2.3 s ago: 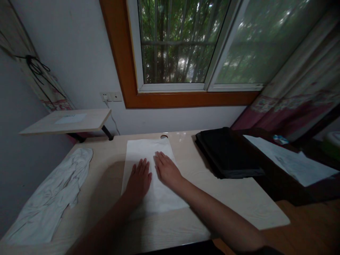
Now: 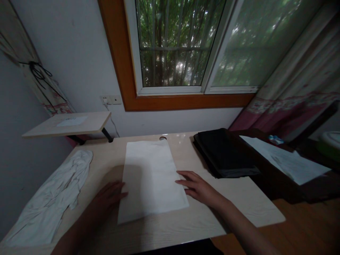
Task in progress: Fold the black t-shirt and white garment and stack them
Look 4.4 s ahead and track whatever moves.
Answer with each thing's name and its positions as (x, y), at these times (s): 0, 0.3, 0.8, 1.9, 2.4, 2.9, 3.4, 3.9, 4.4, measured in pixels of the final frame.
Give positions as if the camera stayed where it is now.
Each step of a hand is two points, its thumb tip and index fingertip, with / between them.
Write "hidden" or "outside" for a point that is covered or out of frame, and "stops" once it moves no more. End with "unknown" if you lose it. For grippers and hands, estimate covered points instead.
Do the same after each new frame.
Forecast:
folded white garment: (151, 178) (151, 178) (151, 178) (151, 177) (151, 174) (154, 184) (157, 181) (156, 173) (154, 173)
left hand: (117, 200)/(127, 194) (116, 202)/(126, 197) (115, 207)/(123, 209) (116, 209)/(130, 204) (115, 200)/(124, 194) unknown
right hand: (184, 191)/(177, 182) (182, 194)/(177, 192) (185, 192)/(181, 194) (188, 202)/(178, 195) (187, 188)/(180, 184) (199, 146)/(196, 148) (171, 146)/(173, 141) (171, 149)/(171, 141) (154, 152)/(154, 145)

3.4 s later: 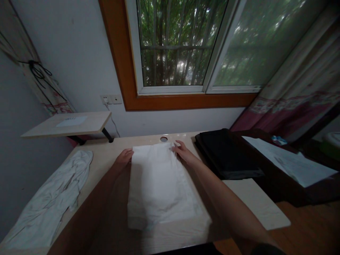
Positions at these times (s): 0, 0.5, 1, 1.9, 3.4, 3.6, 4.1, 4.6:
folded white garment: (158, 182) (157, 174) (155, 174) (155, 174) (154, 173) (155, 173) (156, 177) (155, 166)
left hand: (135, 151)/(134, 150) (133, 152)/(132, 145) (149, 153)/(149, 145) (131, 167)/(134, 159) (126, 199)/(137, 193) (131, 205)/(137, 195) (124, 196)/(131, 190) unknown
right hand: (173, 146)/(175, 141) (172, 149)/(172, 141) (155, 153)/(155, 145) (176, 159)/(173, 151) (182, 187)/(175, 185) (183, 188)/(177, 186) (188, 179)/(184, 180) (170, 147)/(171, 147)

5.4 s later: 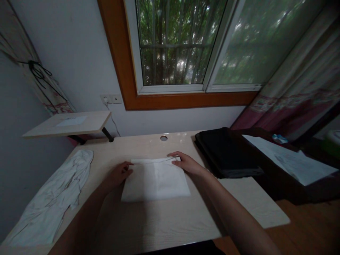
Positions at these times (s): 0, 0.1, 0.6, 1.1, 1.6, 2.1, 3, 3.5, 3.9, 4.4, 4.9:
left hand: (132, 170)/(132, 167) (132, 165)/(132, 166) (132, 168)/(132, 166) (134, 158)/(134, 157) (150, 166)/(151, 156) (136, 164)/(134, 156) (123, 182)/(136, 174) (126, 163)/(134, 156) (152, 162)/(153, 152) (146, 155)/(146, 146) (124, 157)/(124, 150)
right hand: (172, 162)/(170, 157) (172, 160)/(170, 155) (174, 161)/(171, 156) (174, 156)/(171, 151) (157, 167)/(156, 158) (168, 166)/(168, 157) (173, 170)/(173, 161) (172, 179)/(172, 170) (165, 181)/(160, 169) (168, 182)/(163, 169) (168, 182)/(163, 169)

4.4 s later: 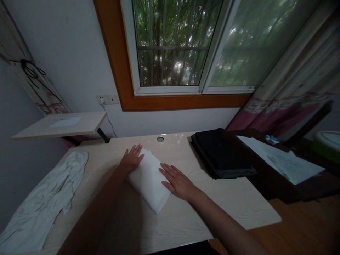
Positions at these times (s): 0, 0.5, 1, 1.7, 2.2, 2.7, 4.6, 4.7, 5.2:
folded white garment: (149, 178) (149, 178) (149, 178) (148, 178) (149, 180) (149, 184) hidden hidden (223, 152)
left hand: (142, 157)/(142, 147) (120, 159)/(121, 151) (112, 163)/(112, 158) (131, 170)/(118, 159) (133, 160)/(117, 156) unknown
right hand: (164, 184)/(159, 170) (164, 184)/(160, 170) (165, 182)/(160, 170) (166, 181)/(160, 171) (168, 178)/(163, 177) (158, 171)/(158, 162) unknown

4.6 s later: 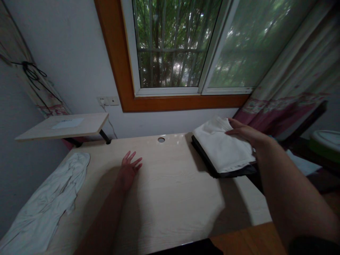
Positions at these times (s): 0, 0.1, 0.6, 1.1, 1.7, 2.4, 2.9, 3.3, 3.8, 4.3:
crumpled white garment: (49, 200) (49, 200) (49, 200) (49, 200) (49, 200) (49, 200) (49, 200) (67, 187) (144, 180) (149, 176)
left hand: (133, 161)/(131, 152) (133, 161)/(132, 152) (136, 162)/(134, 154) (137, 163)/(136, 156) (136, 163)/(138, 158) (135, 178)/(138, 175) unknown

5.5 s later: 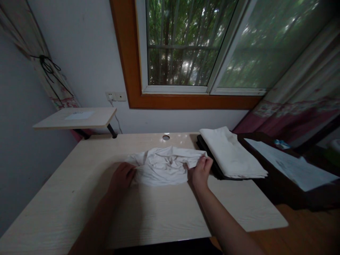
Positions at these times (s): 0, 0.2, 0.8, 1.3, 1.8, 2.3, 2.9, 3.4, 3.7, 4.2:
crumpled white garment: (165, 166) (152, 165) (147, 165) (145, 165) (137, 160) (152, 180) (159, 184) (162, 167) (162, 168) (158, 171)
left hand: (134, 169)/(135, 170) (107, 162)/(107, 161) unknown
right hand: (202, 159)/(199, 157) (208, 156)/(204, 157) (199, 159)/(201, 154) (177, 166)/(173, 159) (163, 187)/(155, 185) (174, 165)/(169, 163) (176, 164)/(175, 165) (192, 159)/(192, 157) (196, 158)/(196, 156) (186, 159)/(184, 159)

